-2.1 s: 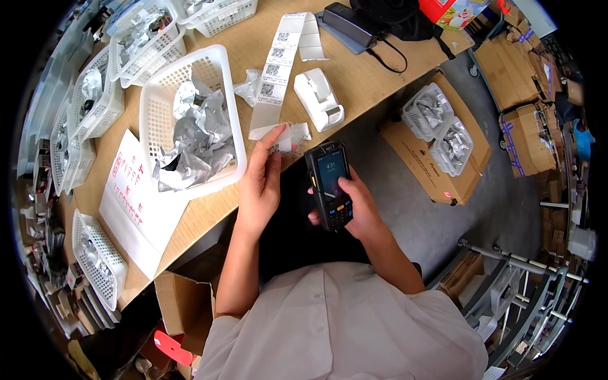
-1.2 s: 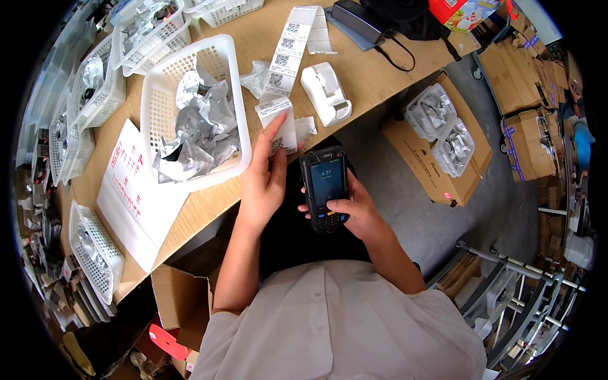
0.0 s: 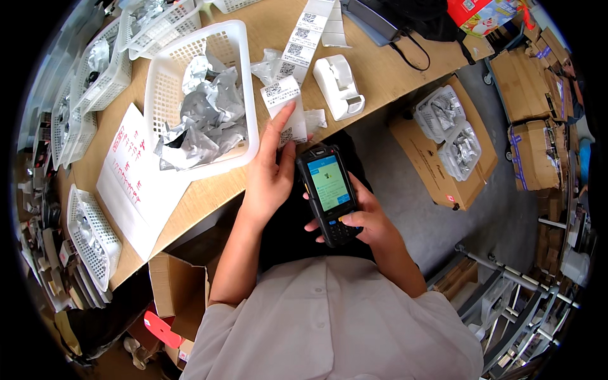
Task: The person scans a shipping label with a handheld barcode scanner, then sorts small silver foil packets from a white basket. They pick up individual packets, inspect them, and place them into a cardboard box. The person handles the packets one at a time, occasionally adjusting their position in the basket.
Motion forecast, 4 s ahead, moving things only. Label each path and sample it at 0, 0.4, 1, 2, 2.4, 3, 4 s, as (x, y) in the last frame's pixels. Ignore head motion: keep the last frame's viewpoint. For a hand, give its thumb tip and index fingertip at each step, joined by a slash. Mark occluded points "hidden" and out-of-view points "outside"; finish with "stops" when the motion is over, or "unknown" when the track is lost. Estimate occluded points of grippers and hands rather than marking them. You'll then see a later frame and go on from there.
black handheld barcode scanner: (331, 195) (334, 212) (333, 222) (332, 214) (331, 214) (329, 216) (330, 210)
strip of QR code labels: (294, 61) (293, 61) (291, 64) (292, 72) (297, 76) stops
left hand: (290, 145)/(291, 105) (289, 149)/(292, 105) (289, 146)/(289, 102) (289, 141)/(295, 109) (295, 145)/(300, 114) (286, 144)/(294, 105) (290, 150)/(300, 114)
right hand: (346, 219)/(323, 169) (350, 238)/(326, 179) (351, 249)/(328, 190) (348, 244)/(328, 183) (347, 243)/(328, 183) (344, 247)/(324, 185) (345, 240)/(326, 178)

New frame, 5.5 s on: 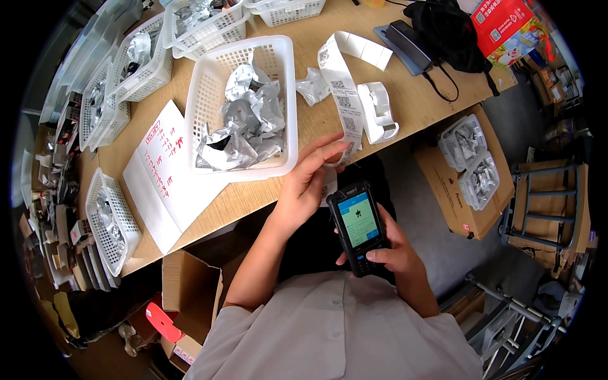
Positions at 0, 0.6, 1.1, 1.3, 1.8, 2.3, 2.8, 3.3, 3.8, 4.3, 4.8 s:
strip of QR code labels: (344, 100) (346, 108) (340, 111) (335, 109) (326, 114) (339, 117) (331, 116) (332, 115) (326, 114) (329, 118) (339, 126)
left hand: (321, 169)/(347, 145) (332, 162)/(341, 131) (327, 166)/(329, 124) (328, 164)/(325, 120) (327, 165)/(325, 122) (330, 163)/(337, 141) (326, 166)/(324, 122) (327, 165)/(323, 121) (326, 165)/(316, 117) (327, 161)/(321, 120) (328, 162)/(333, 137)
right hand: (370, 257)/(356, 198) (373, 257)/(357, 199) (370, 259)/(356, 200) (370, 261)/(357, 201) (368, 266)/(353, 206) (365, 263)/(353, 204) (365, 262)/(355, 201) (361, 260)/(350, 199) (361, 264)/(350, 200) stops

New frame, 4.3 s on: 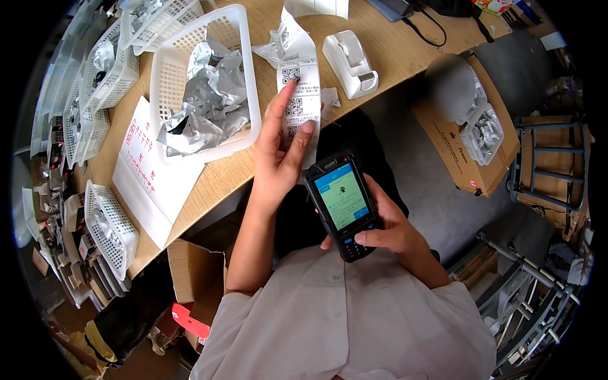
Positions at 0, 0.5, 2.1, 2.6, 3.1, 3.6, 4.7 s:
strip of QR code labels: (299, 78) (311, 84) (306, 83) (305, 83) (299, 85) (301, 87) (314, 83)
left hand: (304, 125)/(289, 82) (306, 126)/(306, 97) (305, 127)/(304, 92) (303, 127)/(299, 88) (301, 126)/(290, 83) (300, 127)/(289, 85) (307, 129)/(309, 98)

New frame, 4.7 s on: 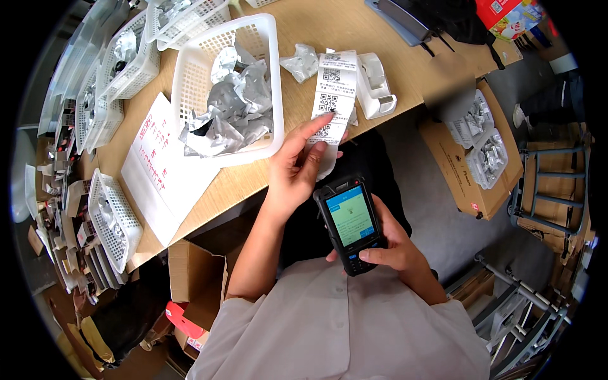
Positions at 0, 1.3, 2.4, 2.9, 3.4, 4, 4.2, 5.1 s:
strip of QR code labels: (334, 101) (328, 106) (327, 115) (327, 114) (333, 124) (330, 118) (329, 119) (332, 127)
left hand: (324, 144)/(329, 114) (324, 142)/(331, 112) (322, 147)/(319, 100) (324, 146)/(324, 107) (326, 143)/(330, 116) (318, 141)/(322, 106) (320, 140)/(324, 108) (332, 144)/(333, 128)

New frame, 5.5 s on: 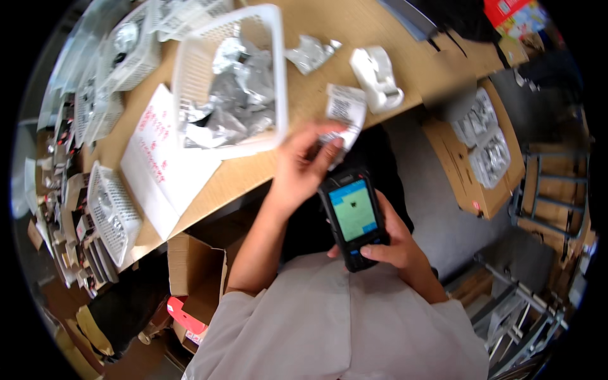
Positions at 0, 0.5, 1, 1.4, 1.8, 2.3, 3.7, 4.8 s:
black handheld barcode scanner: (353, 218) (395, 215) (457, 123) (474, 10) (455, 4) (446, 3) (425, 1) (425, 1)
strip of QR code labels: (343, 119) (305, 158) (116, 168) (123, 161) (137, 163) (129, 174) (140, 177) (155, 96)
single white label: hidden hidden hidden hidden hidden hidden (289, 256) (386, 144)
left hand: (339, 143)/(343, 131) (288, 200)/(298, 194) (84, 81)/(81, 70) (120, 92)/(121, 72) (116, 112)/(118, 85) (117, 124)/(114, 95) (73, 156)/(69, 145) (261, 95)/(255, 33)
right hand: (364, 252)/(353, 184) (401, 243)/(381, 183) (502, 122)/(465, 96) outside/(476, 7) outside/(470, 4) (460, 1)/(461, 2) (301, 251)/(296, 262) (365, 187)/(383, 144)

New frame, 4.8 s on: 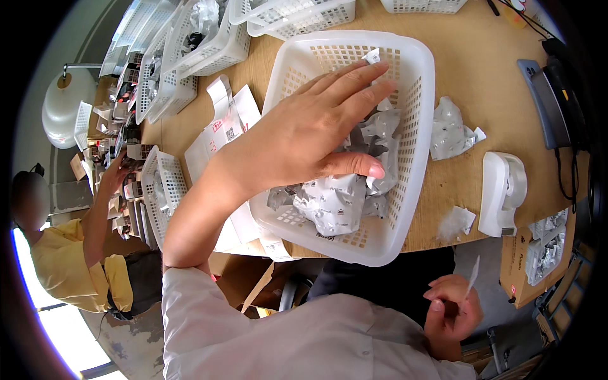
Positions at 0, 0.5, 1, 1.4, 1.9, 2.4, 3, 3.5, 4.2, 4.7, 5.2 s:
single white label: (473, 276) (467, 257) (455, 234) (526, 201) (507, 228) (456, 285) (493, 242) (319, 31) (306, 35) (302, 30) (298, 22)
white plastic basket of foil packets: (347, 147) (347, 147) (340, 143) (331, 168) (338, 223) (352, 204) (364, 200) stops
bunch of silver foil packets: (342, 166) (354, 151) (336, 144) (312, 174) (329, 232) (346, 200) (353, 203) (357, 202) stops
left hand: (379, 178)/(393, 80) (335, 210)/(366, 164) (304, 237)/(311, 218) (245, 228)/(244, 223) (248, 183)/(256, 175) (257, 128)/(267, 109) (355, 208)/(343, 164) (377, 199)/(355, 175) (364, 203)/(354, 171) stops
right hand: (433, 300)/(470, 285) (417, 283)/(460, 265) (394, 279)/(441, 256) (452, 249)/(521, 224) (434, 273)/(496, 243) (397, 299)/(443, 303) (445, 267)/(502, 246) (378, 89)/(332, 44) (359, 99)/(315, 53) (360, 98)/(313, 48) (356, 97)/(310, 41)

